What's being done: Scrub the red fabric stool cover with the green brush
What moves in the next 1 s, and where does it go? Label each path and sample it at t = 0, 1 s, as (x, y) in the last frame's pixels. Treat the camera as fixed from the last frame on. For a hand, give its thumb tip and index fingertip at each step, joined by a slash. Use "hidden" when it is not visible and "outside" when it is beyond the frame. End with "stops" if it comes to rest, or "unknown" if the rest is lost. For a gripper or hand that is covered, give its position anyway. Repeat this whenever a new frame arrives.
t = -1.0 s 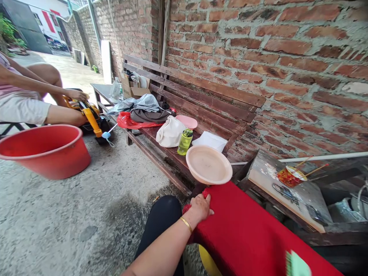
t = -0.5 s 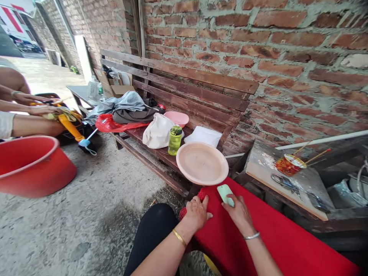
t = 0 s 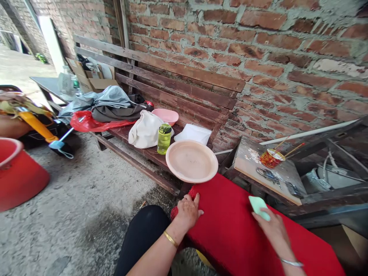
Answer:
light green scrub brush: (259, 208) (287, 226)
right hand: (256, 212)/(260, 212) (274, 225)/(276, 223)

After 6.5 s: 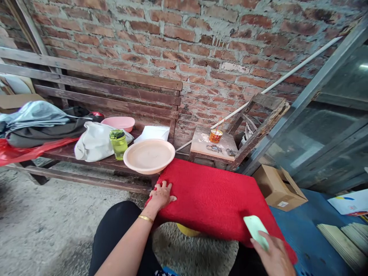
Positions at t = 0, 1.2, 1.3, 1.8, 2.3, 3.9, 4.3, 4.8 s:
light green scrub brush: (256, 231) (250, 223) (221, 210) (227, 204) (244, 210) (279, 216) (231, 216) (288, 241)
left hand: (174, 197)/(172, 184) (176, 196)/(173, 184) (176, 196)/(172, 184) (170, 192)/(168, 181) (172, 193)/(167, 182) (169, 193)/(165, 182) (169, 188)/(163, 180) (169, 187)/(163, 180)
right hand: (255, 240)/(258, 234) (241, 225)/(243, 220) (221, 218)/(223, 213) (225, 209)/(226, 207) (236, 208)/(238, 208) (277, 216)/(277, 219) (233, 224)/(232, 217) (283, 246)/(283, 242)

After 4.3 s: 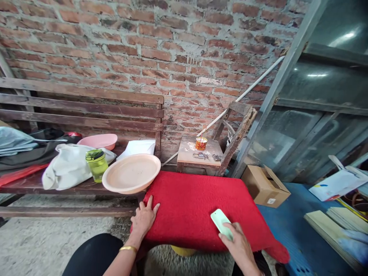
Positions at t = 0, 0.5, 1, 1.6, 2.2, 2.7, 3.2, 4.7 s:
light green scrub brush: (222, 223) (277, 238) (284, 242) (283, 241) (278, 229) (275, 224) (272, 219) (255, 191)
right hand: (225, 231)/(224, 225) (272, 244)/(273, 241) (281, 242)/(283, 242) (279, 242)/(282, 242) (278, 229)/(278, 231) unknown

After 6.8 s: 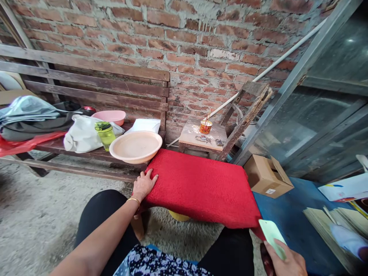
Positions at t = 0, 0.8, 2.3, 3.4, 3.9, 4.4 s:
light green scrub brush: (273, 238) (265, 241) hidden (275, 236) (273, 225) (260, 224)
right hand: (268, 240)/(272, 239) (263, 257)/(262, 246) unknown

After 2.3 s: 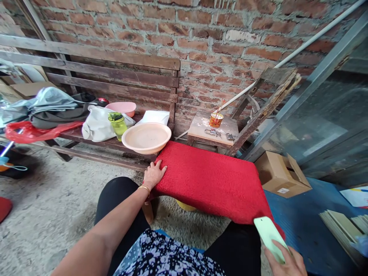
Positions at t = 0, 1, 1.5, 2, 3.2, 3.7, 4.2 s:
light green scrub brush: hidden (287, 236) (285, 225) (270, 222) hidden (178, 193) hidden

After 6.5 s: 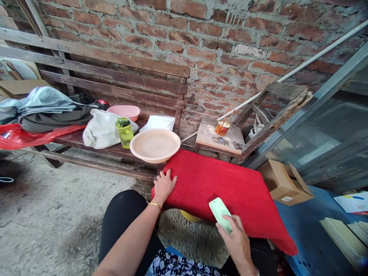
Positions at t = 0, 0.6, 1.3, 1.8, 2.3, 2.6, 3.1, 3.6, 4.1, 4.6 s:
light green scrub brush: (221, 214) (226, 216) (222, 212) (253, 222) (238, 218) (240, 219) (255, 228) (229, 221) (242, 223) (273, 236)
right hand: (220, 223)/(224, 218) (224, 223)/(227, 219) (221, 220)/(223, 216) (250, 224)/(251, 225) (235, 226)/(238, 222) (236, 225)/(240, 223) (251, 229)/(254, 229) (228, 229)/(230, 225) (241, 231)/(243, 228) (268, 237)/(271, 238)

